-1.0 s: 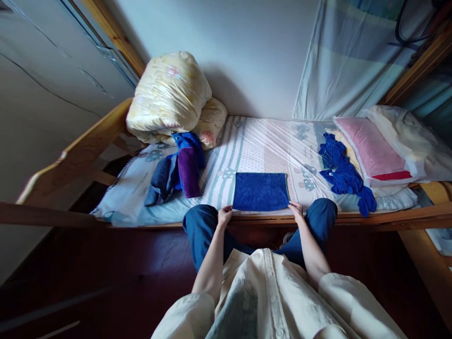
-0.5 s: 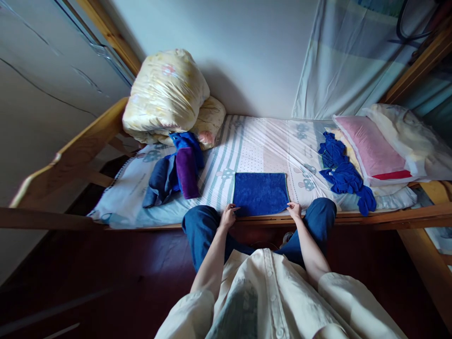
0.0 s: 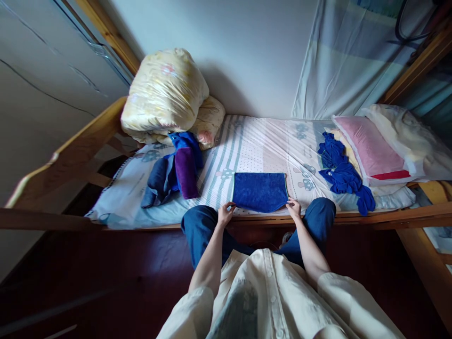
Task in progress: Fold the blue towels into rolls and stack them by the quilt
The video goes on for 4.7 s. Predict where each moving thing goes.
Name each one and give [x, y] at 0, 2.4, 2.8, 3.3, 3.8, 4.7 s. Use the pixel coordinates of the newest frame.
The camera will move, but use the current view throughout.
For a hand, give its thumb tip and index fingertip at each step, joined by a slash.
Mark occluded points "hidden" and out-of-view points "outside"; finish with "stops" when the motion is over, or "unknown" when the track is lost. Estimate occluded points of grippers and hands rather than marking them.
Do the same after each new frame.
left hand: [234, 205]/[236, 205] [230, 206]/[230, 207] [229, 208]/[229, 209] [240, 210]/[241, 204] [233, 214]/[236, 206] [232, 218]/[236, 215]
right hand: [287, 203]/[285, 202] [287, 203]/[288, 208] [287, 204]/[287, 208] [277, 207]/[274, 203] [282, 211]/[277, 204] [286, 212]/[281, 210]

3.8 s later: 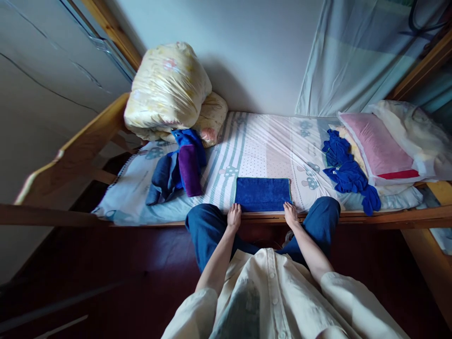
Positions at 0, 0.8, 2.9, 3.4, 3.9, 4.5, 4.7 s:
blue towel: [263, 194] [263, 198] [263, 200] [263, 200] [263, 199] [263, 201] [263, 204]
left hand: [236, 212]/[240, 204] [235, 216]/[239, 213] [234, 206]/[234, 206] [235, 206]/[235, 203] [239, 213]/[244, 203] [239, 216]/[244, 207] [239, 218]/[245, 209]
right hand: [286, 209]/[281, 203] [289, 210]/[284, 209] [288, 204]/[291, 208] [290, 206]/[288, 202] [287, 210]/[280, 205] [287, 210]/[283, 208] [288, 212]/[283, 211]

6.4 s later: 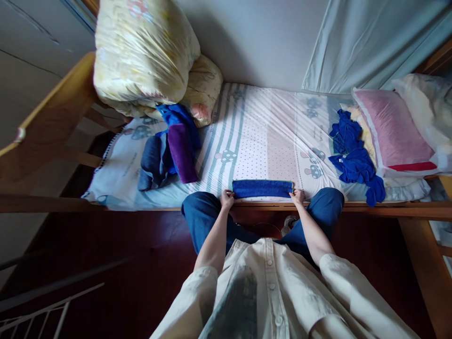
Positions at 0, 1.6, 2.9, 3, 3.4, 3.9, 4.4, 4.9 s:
blue towel: [263, 188] [262, 191] [262, 187] [262, 187] [262, 186] [264, 184] [264, 167] [234, 163]
left hand: [233, 193]/[232, 191] [235, 201]/[242, 192] unknown
right hand: [290, 193]/[291, 193] [288, 196]/[283, 192] [287, 185]/[290, 189] [287, 185]/[290, 188] [287, 185]/[290, 187] [288, 184]/[291, 178] [254, 173]/[255, 159] [216, 154]/[224, 152]

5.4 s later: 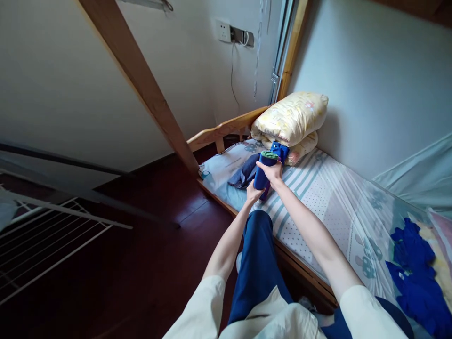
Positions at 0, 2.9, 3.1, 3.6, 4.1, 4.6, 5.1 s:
blue towel: [424, 298] [424, 298] [424, 295] [300, 245] [314, 274] [320, 281] [335, 298]
left hand: [264, 188]/[260, 182] [277, 231]/[281, 229] [278, 231]/[280, 230] [306, 268]/[302, 250] [336, 291]/[326, 290] [360, 329]/[360, 331] [344, 300]/[349, 296]
right hand: [257, 160]/[262, 160] [412, 293]/[411, 291] [412, 285]/[407, 279] [333, 272]/[330, 271] [353, 293]/[348, 292] [364, 324]/[361, 324] [382, 328]/outside

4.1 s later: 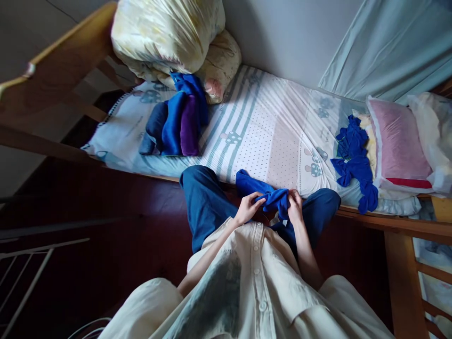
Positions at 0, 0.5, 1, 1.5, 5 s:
blue towel: [263, 193] [259, 198] [268, 206] [245, 203] [265, 158]
left hand: [265, 197]/[264, 199] [270, 214]/[275, 215] [258, 202]/[267, 197] [184, 163]/[208, 155] [207, 161]/[211, 163]
right hand: [287, 192]/[286, 193] [285, 208]/[284, 209] [289, 206]/[294, 210] [268, 241]/[278, 242] [314, 181]/[311, 180]

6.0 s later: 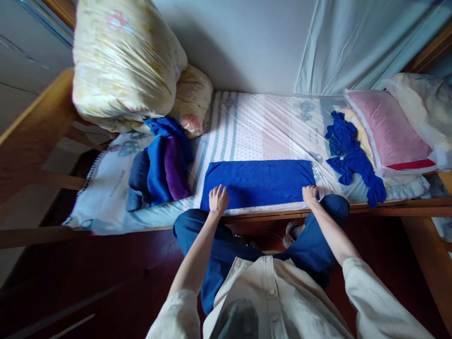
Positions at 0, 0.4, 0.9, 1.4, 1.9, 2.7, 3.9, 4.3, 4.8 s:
left hand: [226, 194]/[226, 188] [240, 201]/[236, 190] [239, 203]/[235, 191] [240, 201]/[235, 190] [240, 202]/[235, 190] [240, 200]/[237, 189] [249, 185]/[251, 175] [219, 171]/[214, 162] [248, 193]/[247, 180]
right hand: [303, 193]/[302, 189] [246, 192]/[244, 181] [267, 188]/[265, 180] [295, 184]/[296, 175] [305, 182]/[308, 174] [262, 193]/[265, 183] stops

